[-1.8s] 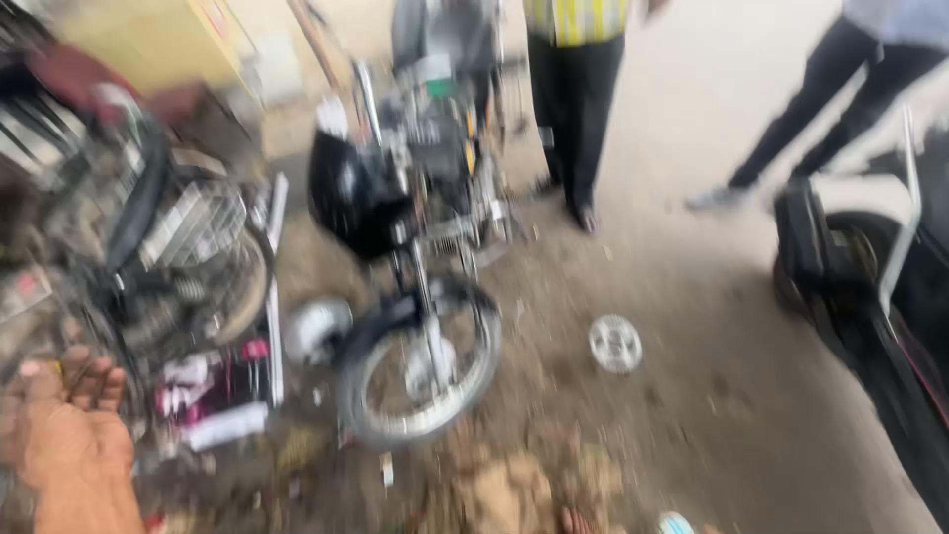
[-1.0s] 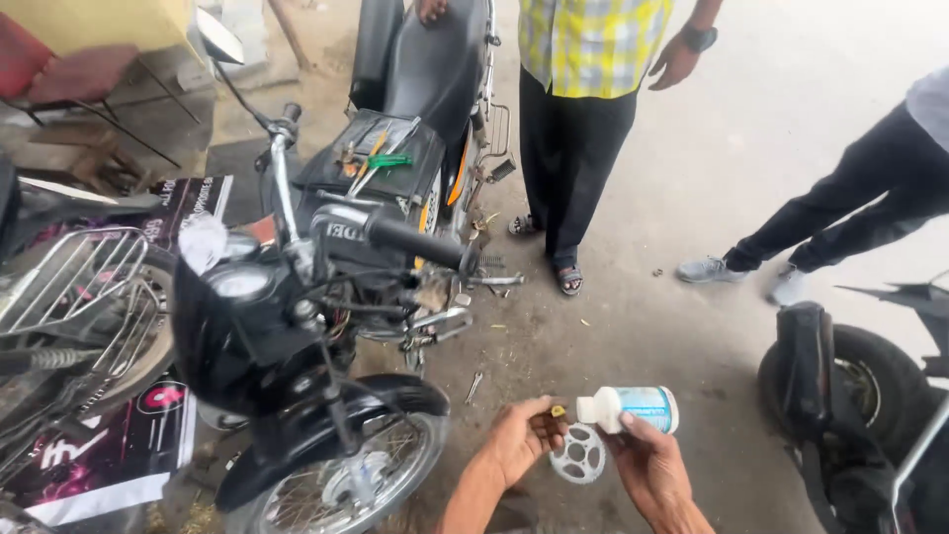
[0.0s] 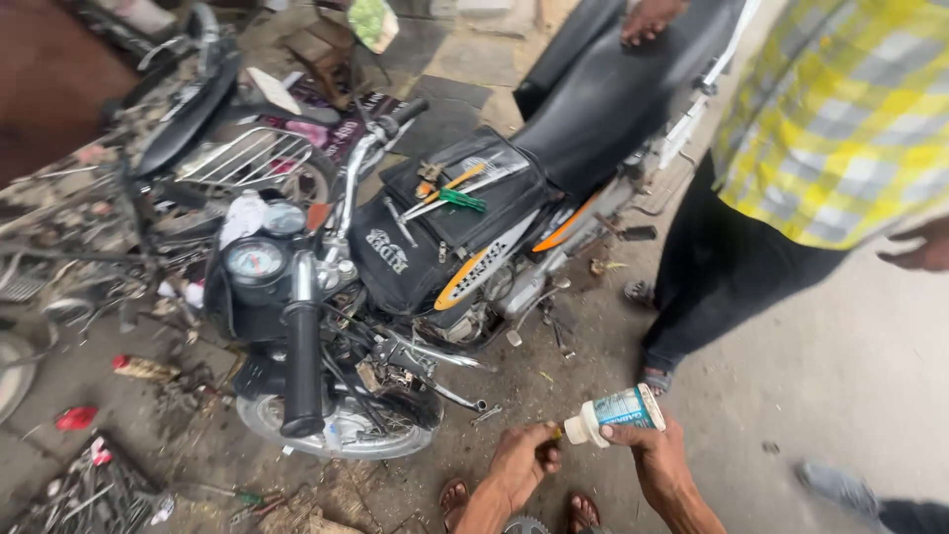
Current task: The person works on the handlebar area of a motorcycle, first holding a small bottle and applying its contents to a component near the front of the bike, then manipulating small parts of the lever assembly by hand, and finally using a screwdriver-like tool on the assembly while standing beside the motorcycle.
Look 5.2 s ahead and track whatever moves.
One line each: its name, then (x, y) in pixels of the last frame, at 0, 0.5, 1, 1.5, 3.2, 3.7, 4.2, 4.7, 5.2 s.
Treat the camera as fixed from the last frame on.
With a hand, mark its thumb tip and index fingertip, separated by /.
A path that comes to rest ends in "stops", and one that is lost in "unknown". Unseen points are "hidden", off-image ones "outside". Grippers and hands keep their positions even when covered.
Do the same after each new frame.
small white bottle with blue label: (615, 415) (603, 403) (591, 410) (579, 403) (582, 379) (536, 445) (507, 467) (464, 463) (460, 467)
small yellow switch button: (556, 433) (545, 432) (535, 435) (479, 458) hidden (415, 219) stops
black wired handlebar switch housing: hidden (406, 383) (406, 383) (406, 383) (406, 383) (406, 383) (393, 385) (402, 410) (414, 413)
left hand: (549, 425)/(559, 431) (536, 423)/(545, 429) (526, 419)/(536, 433) (468, 447)/(478, 453) (370, 124)/(371, 126) (346, 442)/(349, 441) (365, 400)/(348, 383) (366, 419)/(365, 405) (382, 406)/(381, 408)
right hand: (606, 427)/(617, 404) (592, 418)/(604, 393) (579, 423)/(591, 401) (577, 395)/(565, 393) (592, 359)/(583, 359) (533, 425)/(522, 426) (501, 451)/(487, 455) (453, 452)/(445, 448) (446, 456)/(436, 450)

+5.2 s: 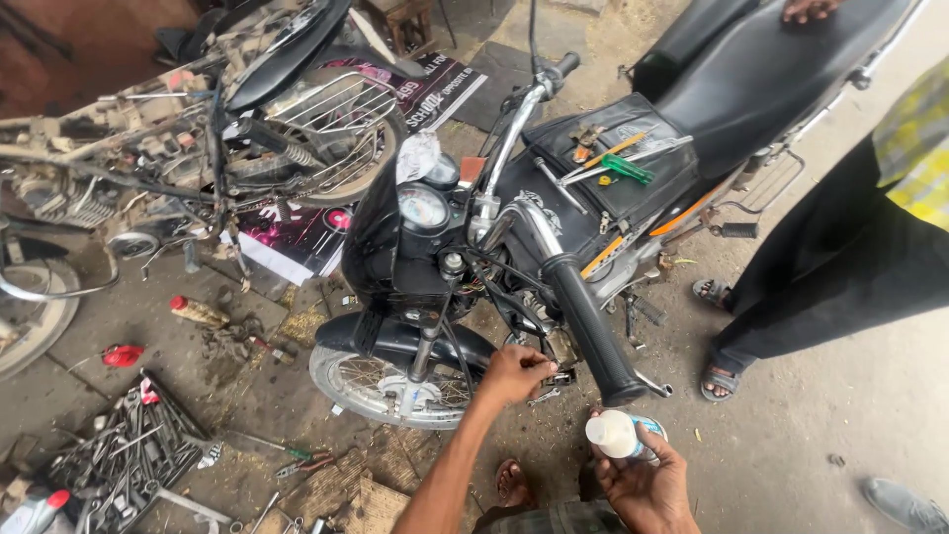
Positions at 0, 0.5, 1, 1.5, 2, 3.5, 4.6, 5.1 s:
small white bottle with blue label: (624, 436) (639, 441) (686, 389) (507, 196) (487, 183) (493, 196) stops
black wired handlebar switch housing: (558, 378) (547, 372) (541, 383) hidden hidden (525, 404) hidden hidden
left hand: (550, 369)/(545, 370) (544, 384)/(546, 367) (526, 394)/(528, 373) (505, 374)/(507, 357) (527, 385)/(519, 367) (484, 399)/(485, 393) unknown
right hand: (641, 425)/(613, 418) (657, 427)/(636, 432) (694, 373)/(676, 382) (538, 192)/(516, 166) (528, 190)/(523, 158) (531, 401)/(530, 393) (664, 250)/(657, 238) (637, 142)/(627, 138)

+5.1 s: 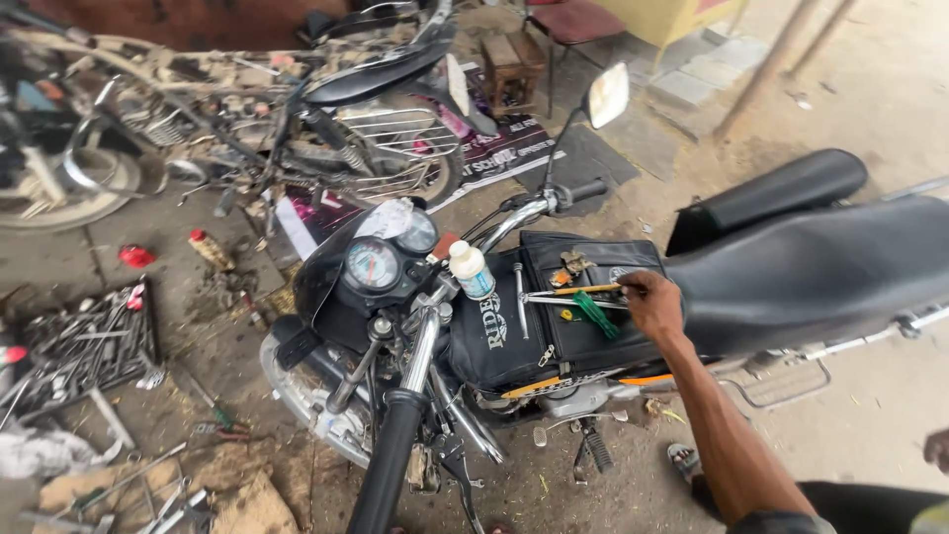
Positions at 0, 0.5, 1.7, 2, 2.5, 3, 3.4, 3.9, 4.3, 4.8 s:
small white bottle with blue label: (472, 271) (472, 271) outside outside outside outside outside outside outside outside
black wired handlebar switch housing: hidden hidden (426, 427) (423, 436) (410, 495) (411, 502) (405, 502) (410, 504) (408, 505) (415, 495)
right hand: (631, 287)/(624, 279) (566, 284)/(562, 269) unknown

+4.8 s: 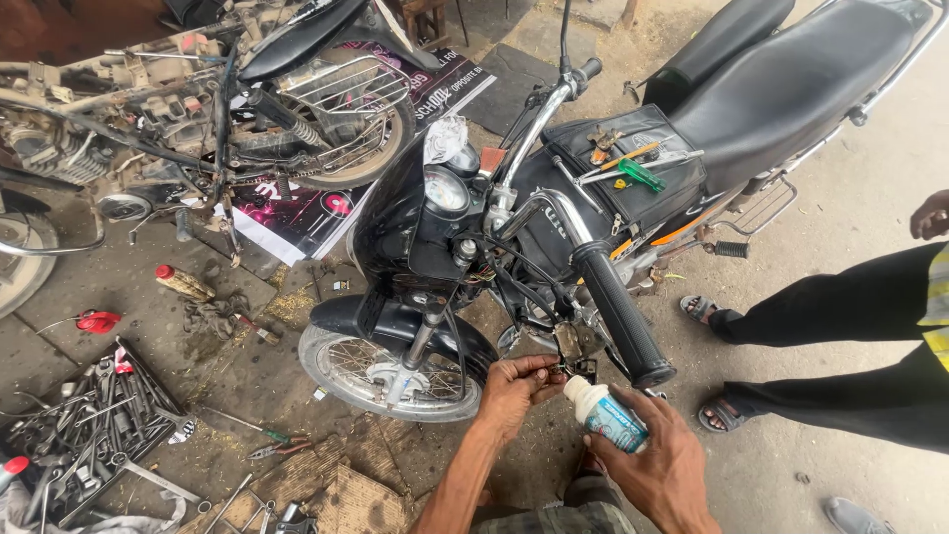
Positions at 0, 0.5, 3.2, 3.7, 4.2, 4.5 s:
small white bottle with blue label: (605, 415) (606, 412) (540, 162) stops
right hand: (588, 441)/(616, 390) (595, 437)/(615, 391) (616, 178)/(621, 158) (648, 143)/(644, 138) (617, 149)/(621, 144) (627, 146)/(627, 142)

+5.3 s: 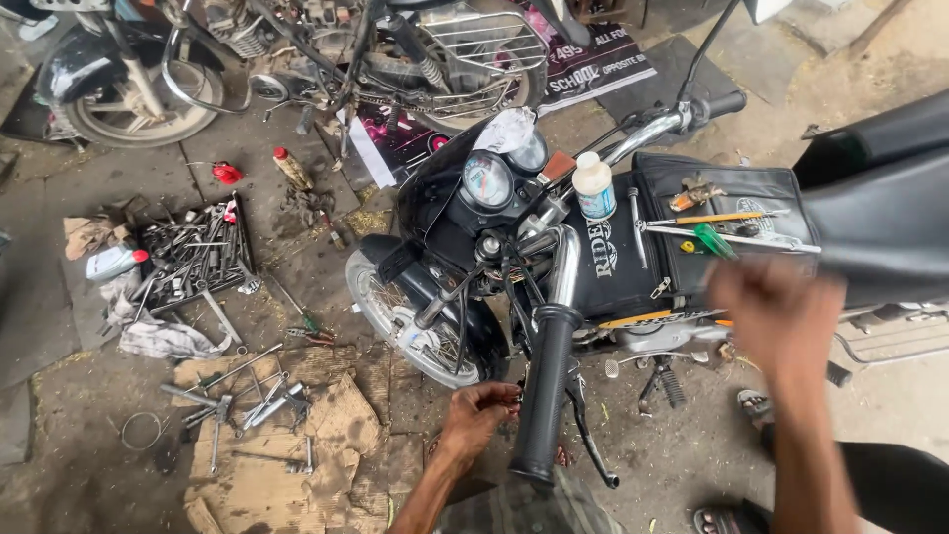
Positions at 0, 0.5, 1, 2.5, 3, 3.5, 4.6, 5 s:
small yellow switch button: (687, 246) (687, 246) (687, 246) hidden (764, 271) hidden hidden hidden
black wired handlebar switch housing: hidden (514, 411) (516, 420) hidden hidden hidden (505, 369) (510, 372)
left hand: (507, 409)/(516, 391) (501, 421)/(518, 404) (500, 418)/(516, 406) (505, 401)/(513, 394) (485, 428)/(497, 419) unknown
right hand: (741, 275)/(717, 275) (508, 438)/(511, 416) (506, 424)/(524, 419) (693, 241)/(708, 235) (783, 251)/(768, 249) (761, 214)/(772, 214) (477, 442)/(473, 422) (506, 407)/(512, 396)

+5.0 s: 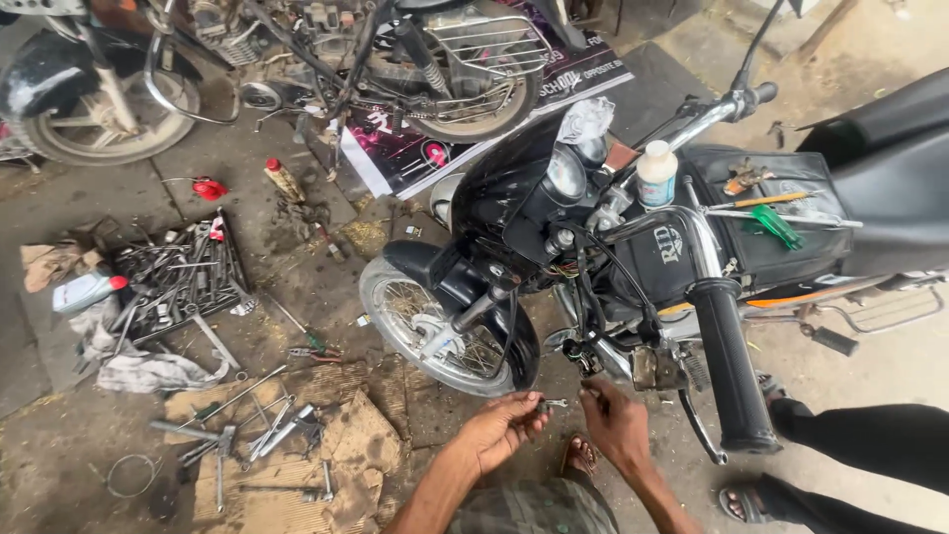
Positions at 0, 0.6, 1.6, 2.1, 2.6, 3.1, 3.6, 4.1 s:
black wired handlebar switch housing: (584, 359) (570, 360) (571, 395) (576, 394) (583, 395) (586, 398) stops
left hand: (532, 397)/(538, 399) (525, 365)/(526, 368) (548, 363)/(548, 366) (557, 367)/(556, 365) (559, 376)/(557, 360) (564, 375)/(572, 362) (569, 375)/(577, 362) (571, 377)/(579, 362)
right hand: (585, 393)/(586, 383) (574, 362)/(572, 349) (569, 388)/(574, 374) (573, 385)/(573, 377) (580, 384)/(577, 375) (581, 383)/(580, 380) stops

